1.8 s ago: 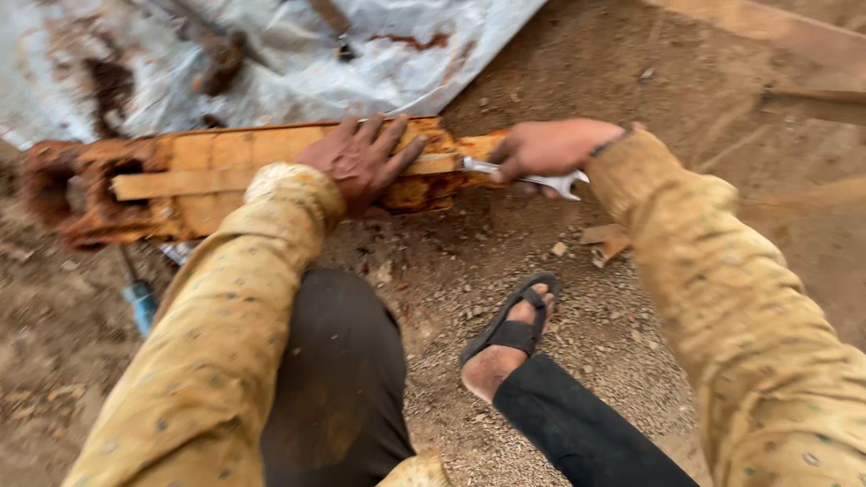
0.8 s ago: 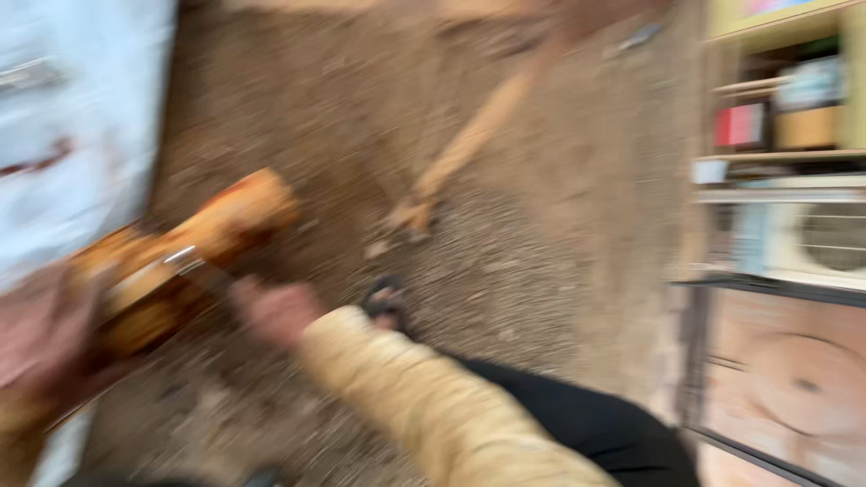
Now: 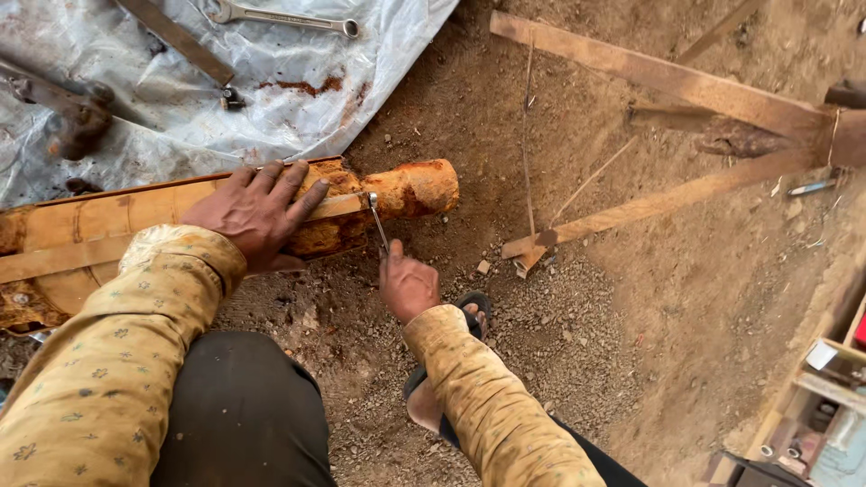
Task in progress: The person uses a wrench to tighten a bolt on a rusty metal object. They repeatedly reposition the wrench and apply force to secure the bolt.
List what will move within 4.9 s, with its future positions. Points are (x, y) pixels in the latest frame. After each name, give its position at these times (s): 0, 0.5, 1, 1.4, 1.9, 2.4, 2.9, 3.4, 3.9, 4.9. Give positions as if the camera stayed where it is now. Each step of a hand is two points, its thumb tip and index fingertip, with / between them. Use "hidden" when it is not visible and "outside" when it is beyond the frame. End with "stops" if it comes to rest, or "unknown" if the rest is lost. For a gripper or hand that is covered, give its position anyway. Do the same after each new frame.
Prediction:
silver combination wrench: (384, 241) (398, 252) (417, 203) (414, 173) (414, 152) (418, 178) (412, 241) (386, 244) (399, 249) (432, 206)
left hand: (297, 270)/(315, 183) (297, 271)/(316, 179) (300, 271)/(315, 180) (298, 275)/(313, 181) (308, 272)/(324, 175) (308, 275)/(322, 180) (307, 276)/(320, 185) (314, 275)/(329, 181) (311, 273)/(324, 182) (309, 270)/(324, 182)
right hand: (381, 248)/(398, 273) (392, 267)/(402, 243) (405, 209)/(415, 214) (401, 183)/(425, 179) (391, 157)/(394, 139) (417, 190)/(398, 149) (417, 236)/(416, 207) (384, 228)/(388, 241) (396, 247)/(402, 236) (405, 210)/(419, 214)

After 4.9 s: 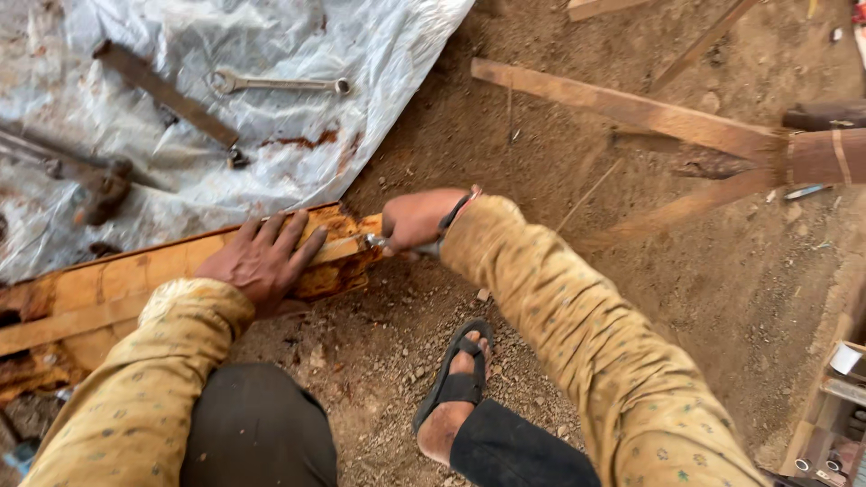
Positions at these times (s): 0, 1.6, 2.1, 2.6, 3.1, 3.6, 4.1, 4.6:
silver combination wrench: (413, 248) hidden hidden hidden (397, 206) (369, 187) (392, 210) (405, 335)

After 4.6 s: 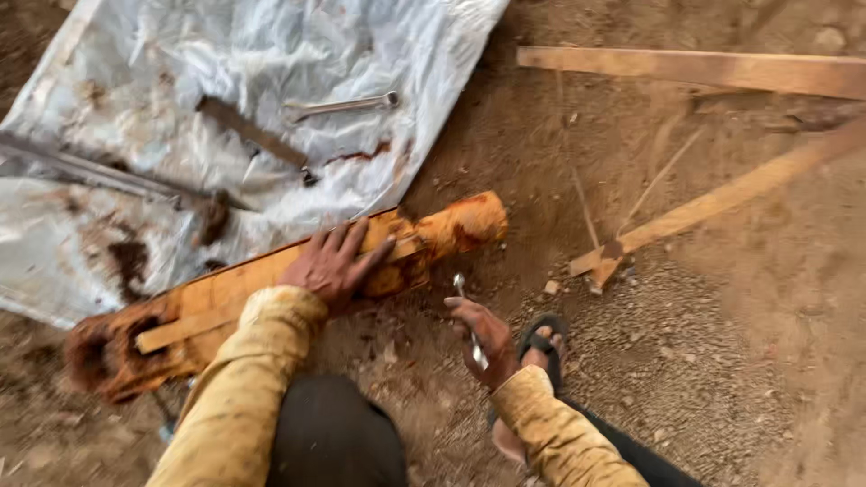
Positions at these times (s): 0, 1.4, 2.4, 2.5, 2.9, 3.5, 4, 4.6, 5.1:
silver combination wrench: (471, 322) (455, 289) (455, 291) (462, 286) (461, 291) (452, 182) (463, 234) (452, 282) (474, 270)
left hand: (358, 274)/(394, 231) (377, 307)/(395, 234) (379, 313)/(391, 231) (383, 311)/(387, 226) (380, 309)/(377, 227) (383, 310)/(378, 231) (381, 310)/(379, 232) (379, 300)/(379, 226) (383, 310)/(379, 228)
right hand: (462, 316)/(456, 314) (440, 295)/(444, 281) (444, 279)/(434, 263) (443, 281)/(432, 264) (453, 275)/(446, 255) (432, 172)/(439, 208) (439, 220)/(438, 233) (475, 302)/(450, 296) (465, 306)/(467, 295)

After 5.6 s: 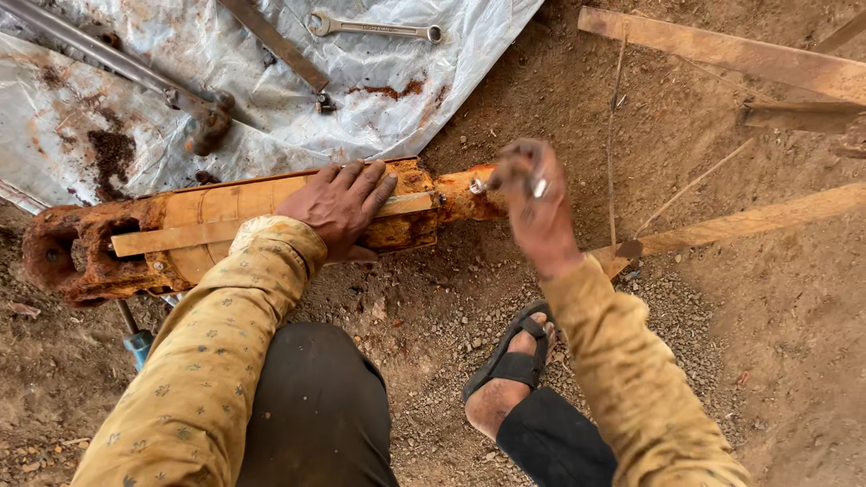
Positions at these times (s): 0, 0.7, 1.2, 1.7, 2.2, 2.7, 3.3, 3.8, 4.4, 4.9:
silver combination wrench: (511, 187) (471, 133) (465, 140) (447, 135) (456, 243) (459, 241) (534, 184) (461, 144) (453, 137) (458, 247)
left hand: (378, 262)/(388, 172) (374, 262)/(386, 175) (372, 263)/(387, 177) (373, 263)/(388, 176) (373, 243)/(395, 170) (379, 266)/(390, 175) (377, 266)/(395, 174) (381, 261)/(390, 175) (377, 263)/(389, 179) (383, 246)/(399, 171)
right hand: (508, 167)/(508, 168) (475, 56)/(458, 76) (468, 66)/(454, 82) (452, 65)/(440, 82) (474, 288)/(447, 280) (480, 278)/(456, 267) (545, 139)/(532, 136) (455, 78)/(453, 80) (447, 69)/(438, 80) (465, 291)/(445, 275)

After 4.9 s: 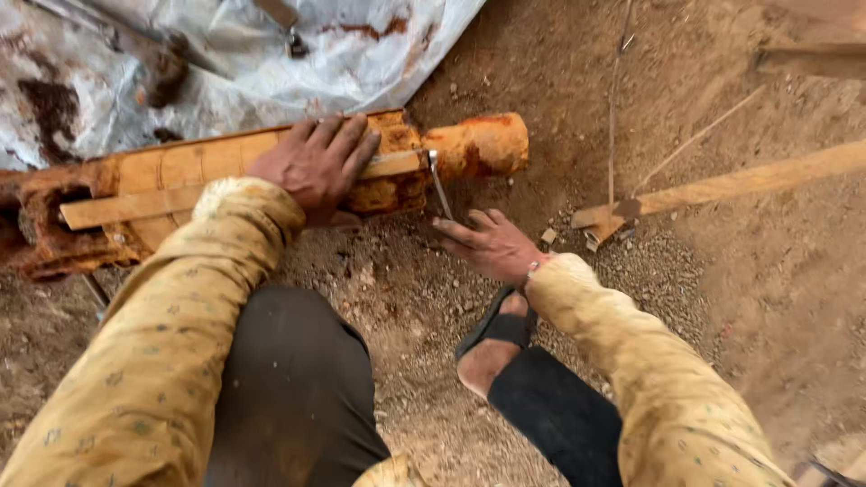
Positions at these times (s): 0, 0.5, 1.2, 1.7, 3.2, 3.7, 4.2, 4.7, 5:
silver combination wrench: (445, 206) (446, 200) (500, 149) (470, 113) (437, 79) (459, 216) (453, 206) (480, 186) (489, 206)
left hand: (364, 206)/(379, 122) (363, 227)/(370, 128) (363, 227)/(369, 127) (362, 225)/(369, 128) (357, 226)/(369, 129) (362, 218)/(373, 127) (363, 229)/(370, 130) stops
right hand: (452, 252)/(431, 236) (466, 235)/(441, 229) (481, 143)/(482, 147) (518, 6)/(492, 31) outside (451, 258)/(447, 240) (472, 244)/(451, 240) (488, 238)/(468, 233) (480, 204)/(480, 191)

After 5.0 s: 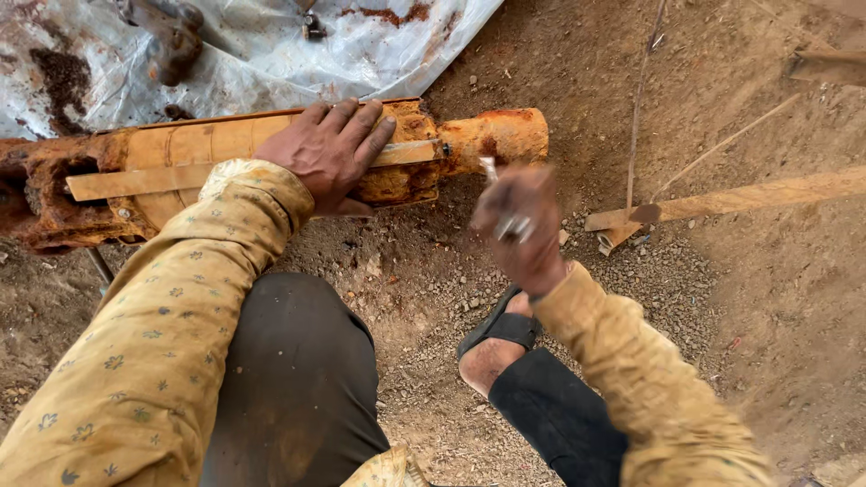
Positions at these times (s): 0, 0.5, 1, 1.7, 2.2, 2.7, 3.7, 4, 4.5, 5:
silver combination wrench: (503, 200) (491, 80) (451, 79) (462, 204) (452, 193) (488, 182) (514, 93) (471, 91) (447, 87) (466, 87)
left hand: (375, 217)/(386, 116) (370, 215)/(386, 115) (368, 218)/(386, 116) (372, 193)/(392, 111) (372, 218)/(387, 117) (376, 217)/(388, 115) (372, 217)/(387, 117) stops
right hand: (495, 198)/(495, 185) outside/(507, 7) outside/(439, 8) (478, 262)/(453, 248) (470, 229)/(448, 221) (489, 234)/(486, 228) (534, 34)/(529, 21) (460, 17)/(457, 22) (423, 33)/(434, 48) (456, 30)/(454, 42)

